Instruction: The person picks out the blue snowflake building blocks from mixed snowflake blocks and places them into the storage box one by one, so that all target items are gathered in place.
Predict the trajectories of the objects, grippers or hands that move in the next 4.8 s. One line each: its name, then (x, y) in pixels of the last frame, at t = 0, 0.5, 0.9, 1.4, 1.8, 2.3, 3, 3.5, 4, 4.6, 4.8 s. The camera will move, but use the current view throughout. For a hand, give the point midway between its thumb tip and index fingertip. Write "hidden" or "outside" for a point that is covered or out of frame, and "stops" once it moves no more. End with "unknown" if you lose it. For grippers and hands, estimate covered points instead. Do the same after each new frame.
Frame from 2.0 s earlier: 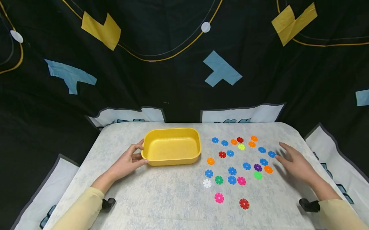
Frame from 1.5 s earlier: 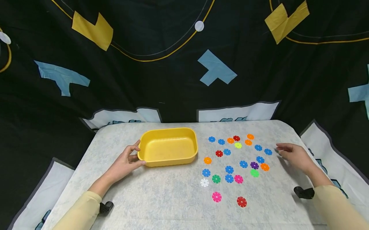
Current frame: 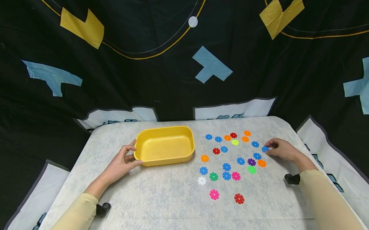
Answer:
blue snowflake block: (265, 149) (265, 149) (266, 148) (265, 147) (263, 144) (253, 142) (232, 134) (206, 131) (179, 127) (153, 128) (151, 130)
right hand: (259, 149) (259, 148) (260, 146) (260, 144) (258, 142) (248, 140) (227, 132) (202, 129) (175, 126) (151, 127) (148, 130)

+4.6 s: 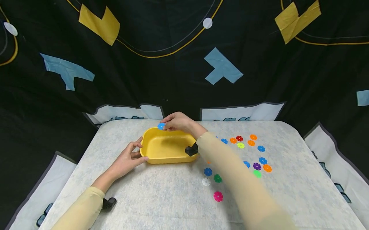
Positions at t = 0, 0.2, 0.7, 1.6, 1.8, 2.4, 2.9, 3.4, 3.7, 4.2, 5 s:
blue snowflake block: (161, 127) (159, 128) (156, 134) (156, 139) (155, 139) (156, 141) stops
right hand: (158, 125) (155, 128) (153, 134) (153, 137) (153, 137) (154, 138) (156, 138) (156, 137) (157, 135) (167, 128) (198, 128)

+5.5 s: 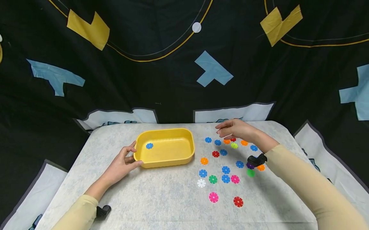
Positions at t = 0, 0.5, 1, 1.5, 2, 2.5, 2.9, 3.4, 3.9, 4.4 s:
right hand: (212, 130) (226, 137) (234, 140) (238, 144) (245, 149) (249, 155) stops

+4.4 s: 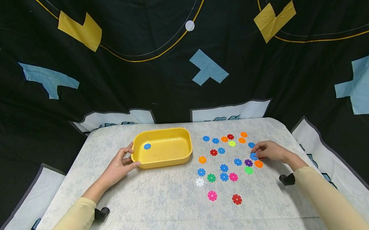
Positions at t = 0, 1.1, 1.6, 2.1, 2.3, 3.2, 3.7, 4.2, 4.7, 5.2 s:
blue snowflake block: (254, 156) (226, 134) (190, 129) (165, 135) (160, 138) (156, 145) stops
right hand: (248, 153) (222, 131) (186, 126) (161, 133) (156, 136) (153, 142) (153, 144) (154, 143) (156, 144) (156, 145)

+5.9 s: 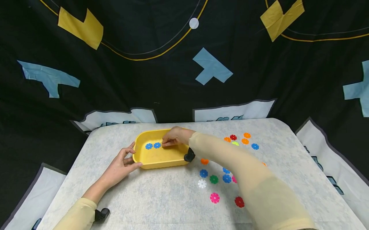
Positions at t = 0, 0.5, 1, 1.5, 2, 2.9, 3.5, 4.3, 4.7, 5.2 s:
right hand: (159, 140) (164, 130) (185, 123) (213, 127) (237, 130) (253, 139) (250, 144) stops

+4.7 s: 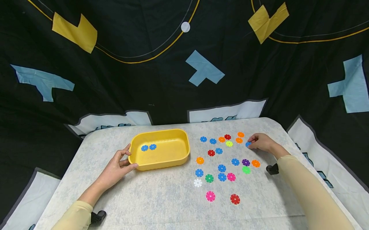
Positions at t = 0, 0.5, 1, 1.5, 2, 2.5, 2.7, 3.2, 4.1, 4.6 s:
blue snowflake block: (248, 144) (249, 145) (249, 145) (248, 144) (238, 136) (212, 132) (201, 131) (176, 132) (156, 133) (154, 141)
right hand: (243, 144) (244, 143) (244, 142) (244, 141) (233, 134) (208, 129) (197, 128) (173, 129) (154, 131) (152, 139)

